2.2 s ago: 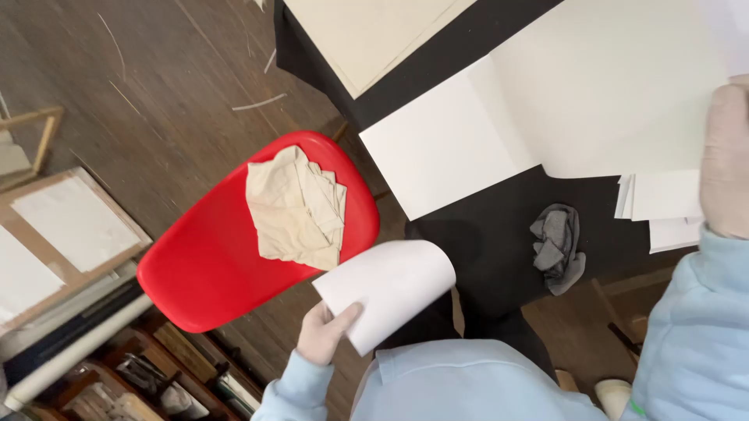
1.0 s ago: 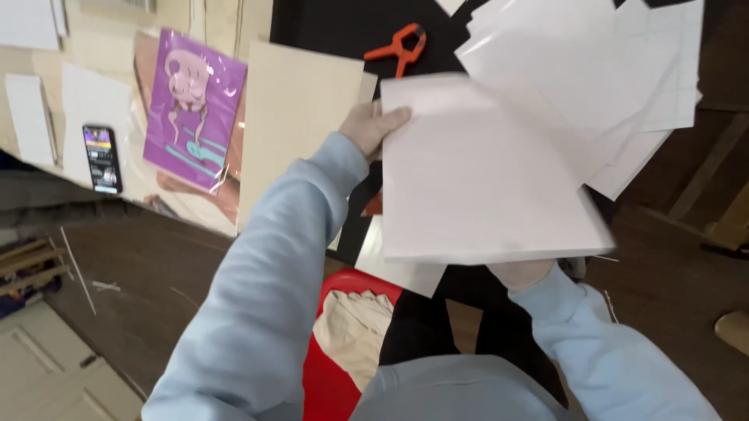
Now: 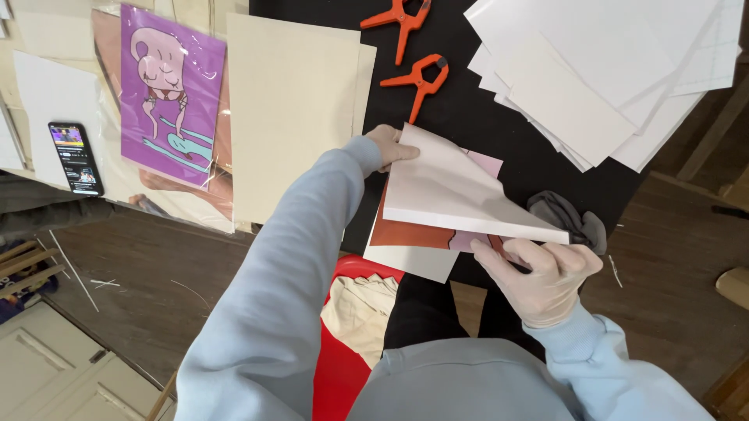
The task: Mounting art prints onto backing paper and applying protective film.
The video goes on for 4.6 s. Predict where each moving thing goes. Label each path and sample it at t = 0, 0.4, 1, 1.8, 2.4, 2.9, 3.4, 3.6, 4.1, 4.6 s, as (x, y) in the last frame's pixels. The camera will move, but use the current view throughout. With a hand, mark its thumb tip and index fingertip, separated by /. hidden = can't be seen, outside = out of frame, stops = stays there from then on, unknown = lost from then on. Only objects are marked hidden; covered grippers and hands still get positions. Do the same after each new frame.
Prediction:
glossy white release sheet: (451, 187) (443, 194) (466, 199) (479, 209) (479, 208) (466, 205) (461, 214) (462, 211) (460, 212) (456, 212)
orange and pink art print: (427, 234) (426, 236) (428, 255) (416, 272) (408, 244) (403, 224) (405, 196) (409, 194) (406, 194) (401, 196)
dark grey cloth: (568, 220) (568, 220) (568, 220) (568, 220) (568, 220) (568, 220) (564, 210) (545, 219) (546, 226) (581, 141)
left hand: (419, 152)/(406, 155) (417, 165)/(402, 165) (338, 259)/(366, 268) (456, 264)/(468, 272) (440, 261)/(444, 260) (438, 274)/(444, 285) (438, 277)/(445, 276) (439, 277)/(445, 274) (436, 278)/(440, 271) (434, 278)/(439, 271)
right hand: (484, 248)/(485, 242) (483, 252)/(495, 238) (491, 267)/(494, 258) (510, 297)/(503, 289) (504, 298)/(499, 291) (499, 306)/(487, 292) (597, 231)/(586, 207) (595, 217)/(580, 197) (585, 219)/(548, 187) (634, 165)/(611, 140)

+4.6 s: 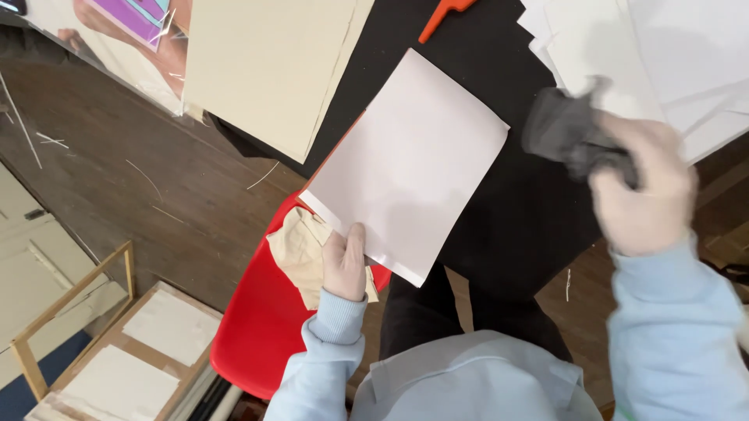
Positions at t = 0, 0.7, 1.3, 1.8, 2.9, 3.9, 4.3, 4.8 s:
glossy white release sheet: (406, 166) (389, 176) (386, 174) (384, 166) (384, 166) (382, 157) stops
orange and pink art print: (351, 126) (350, 125) (344, 129) (340, 128) (340, 129) (421, 69) (406, 66) (412, 67)
dark grey cloth: (570, 131) (411, 146) (405, 138) (402, 96) (400, 103) (405, 139) (400, 110) (435, 131)
left hand: (355, 227)/(367, 224) (357, 231)/(368, 230) (352, 230)/(364, 230) (352, 232)/(364, 237) (352, 229)/(362, 235) (350, 224)/(359, 236) (350, 228)/(359, 228) (344, 228)/(352, 225)
right hand: (607, 167)/(593, 127) (431, 176)/(411, 142) (428, 145)/(409, 135) (436, 111)/(401, 94) (434, 118)/(405, 93) (433, 156)/(409, 136) (437, 124)/(405, 101) (452, 146)/(434, 125)

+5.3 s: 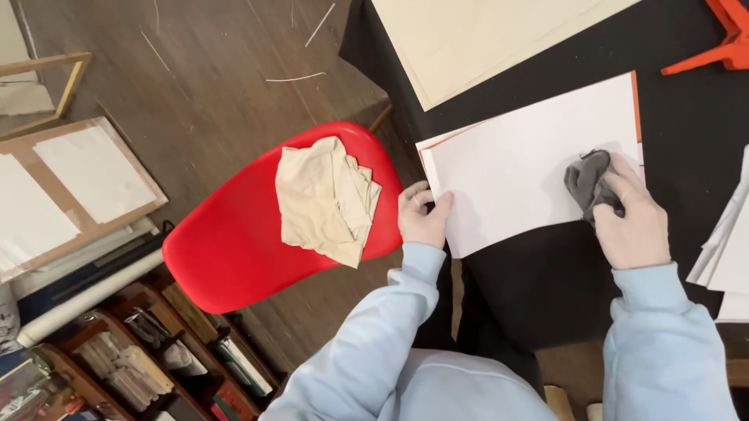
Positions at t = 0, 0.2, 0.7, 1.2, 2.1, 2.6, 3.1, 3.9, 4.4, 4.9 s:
glossy white release sheet: (529, 164) (529, 163) (525, 166) (527, 160) (550, 160) (532, 162) (534, 153) (532, 158) (543, 149) (542, 155)
orange and pink art print: (637, 117) (637, 116) (635, 79) (668, 112) (663, 128) (646, 122) (639, 117) (653, 118) (637, 112) (659, 142)
dark grey cloth: (590, 181) (592, 180) (627, 127) (531, 114) (511, 180) (574, 186) (472, 247) (558, 117) (477, 136) (450, 148)
right hand: (605, 203)/(605, 169) (608, 202)/(606, 167) (627, 165)/(634, 129) (543, 156)/(540, 113) (529, 202)/(520, 179) (592, 216)/(591, 187) (506, 253)/(485, 237) (556, 154)/(554, 114) (484, 168)/(472, 130) (460, 178)/(443, 144)

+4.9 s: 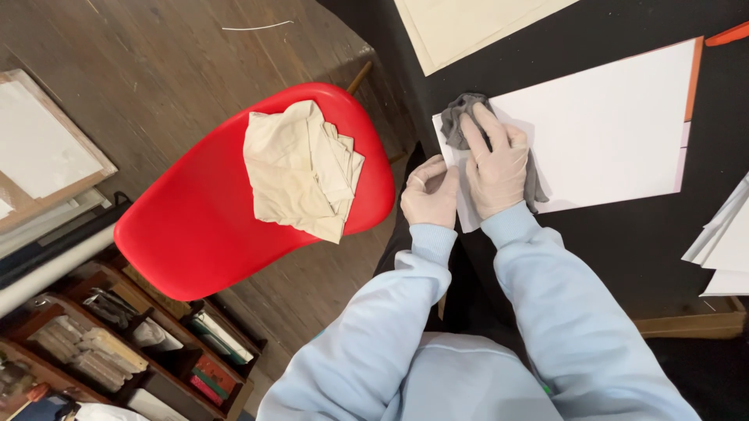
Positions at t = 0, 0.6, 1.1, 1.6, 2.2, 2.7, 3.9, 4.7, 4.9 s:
glossy white release sheet: (568, 134) (583, 148) (583, 148) (583, 148) (532, 142) (525, 150) outside outside outside
dark grey cloth: (466, 120) (406, 185) (417, 256) (610, 256) (609, 279) stops
large cream paper sheets: (468, 26) (468, 26) (468, 26) (468, 26) (468, 26) (468, 26) outside outside outside
left hand: (454, 171)/(448, 170) (539, 185)/(554, 168) (540, 155)/(579, 138) (526, 153)/(523, 86) (444, 164)/(407, 138) (428, 172)/(412, 159) (421, 28)/(369, 19) outside outside
right hand: (478, 157)/(464, 118) (434, 187)/(424, 162) (441, 259)/(418, 251) (627, 286)/(642, 268) (609, 223)/(658, 201) (587, 218)/(627, 188) outside outside (630, 178)/(669, 162)

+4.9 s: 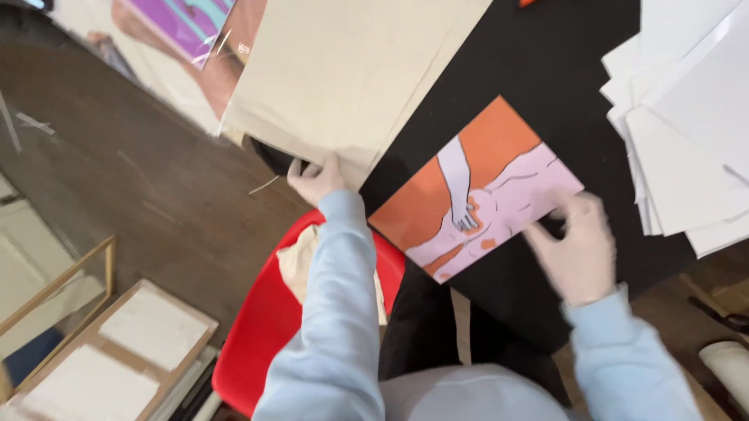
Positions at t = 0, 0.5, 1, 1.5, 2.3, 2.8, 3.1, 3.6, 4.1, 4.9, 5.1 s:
orange and pink art print: (474, 193) (494, 175) hidden hidden hidden hidden hidden hidden hidden hidden hidden
dark grey cloth: (608, 289) (608, 289) (608, 289) (529, 244) (602, 133) (538, 108) (473, 167) (461, 149) (518, 87) (477, 117) (442, 139)
large cream paper sheets: (345, 76) (344, 103) (475, 170) (519, 156) stops
left hand: (333, 152)/(299, 157) (327, 186)/(313, 167) (415, 283)/(399, 260) (459, 266)/(438, 240) (501, 232)/(461, 185) (503, 224)/(462, 177) (500, 223)/(463, 185) (494, 218)/(456, 175) (493, 227)/(456, 179) (586, 178)/(578, 110) (584, 174)/(580, 111)
right hand: (527, 224)/(551, 195) (502, 271)/(512, 240) (580, 301)/(622, 271) (554, 273)/(547, 248) (608, 167)/(604, 145) (556, 138)/(539, 116) (481, 193)/(466, 176) (486, 156)/(468, 139) (522, 106)/(507, 84) (488, 147)/(485, 116) (452, 169)/(437, 148)

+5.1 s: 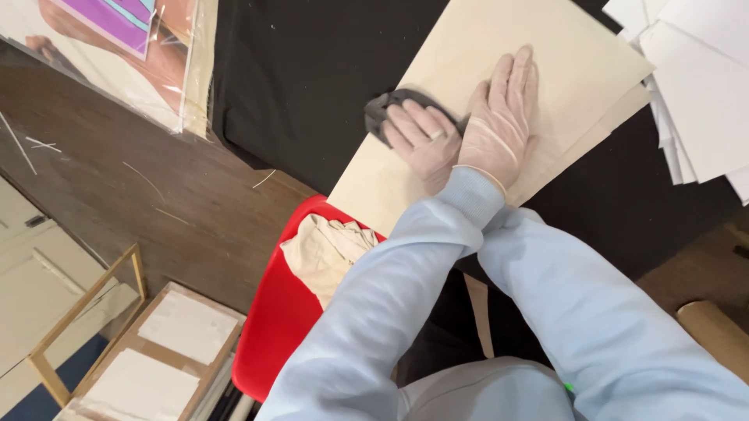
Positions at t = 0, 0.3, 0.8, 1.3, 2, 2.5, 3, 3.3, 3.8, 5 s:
dark grey cloth: (396, 113) (367, 189) (487, 235) (474, 265) (500, 199) (472, 192) (501, 67) (460, 46) (419, 21) (379, 180)
left hand: (536, 134)/(524, 66) (531, 143)/(524, 68) (512, 147)/(526, 77) (491, 124)/(528, 92) (473, 163)/(488, 120) (484, 210)/(458, 168) (478, 206)/(442, 160) (490, 202)/(455, 155) (479, 209)/(448, 162) (551, 141)/(546, 60)
right hand: (405, 144)/(387, 123) (369, 223)/(353, 199) (437, 278)/(413, 266) (447, 300)/(431, 291) (509, 217)/(496, 201) (486, 211)/(470, 190) (521, 105)/(511, 69) (491, 58)/(469, 29) (469, 67)/(424, 52) (390, 216)/(370, 190)

